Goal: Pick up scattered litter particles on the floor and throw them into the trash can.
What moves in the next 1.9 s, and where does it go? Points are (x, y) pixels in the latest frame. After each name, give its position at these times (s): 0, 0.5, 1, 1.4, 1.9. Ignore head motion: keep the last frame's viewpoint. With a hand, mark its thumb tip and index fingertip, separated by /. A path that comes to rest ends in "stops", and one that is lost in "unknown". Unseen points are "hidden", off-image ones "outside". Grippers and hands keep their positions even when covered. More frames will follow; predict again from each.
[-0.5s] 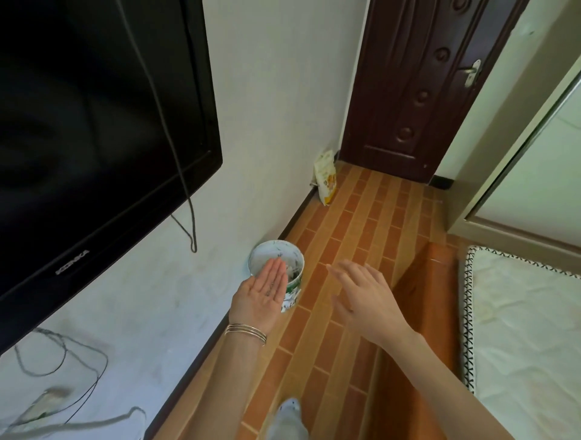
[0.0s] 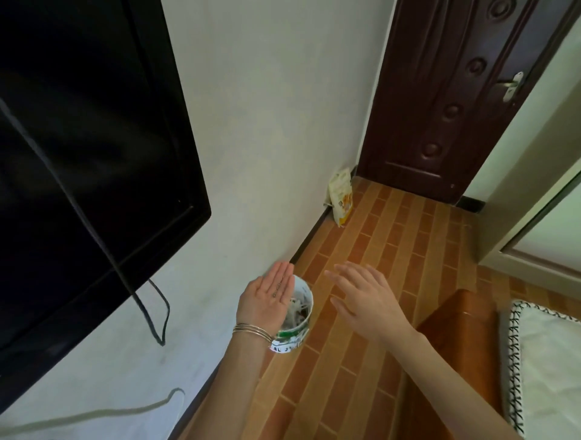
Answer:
tiny litter particles: (267, 319) (281, 250) (280, 251) (274, 279) hidden
right hand: (333, 298)/(328, 273) (329, 234)/(321, 225) (311, 234)/(302, 224) (299, 258)/(291, 252) (295, 278)/(287, 271)

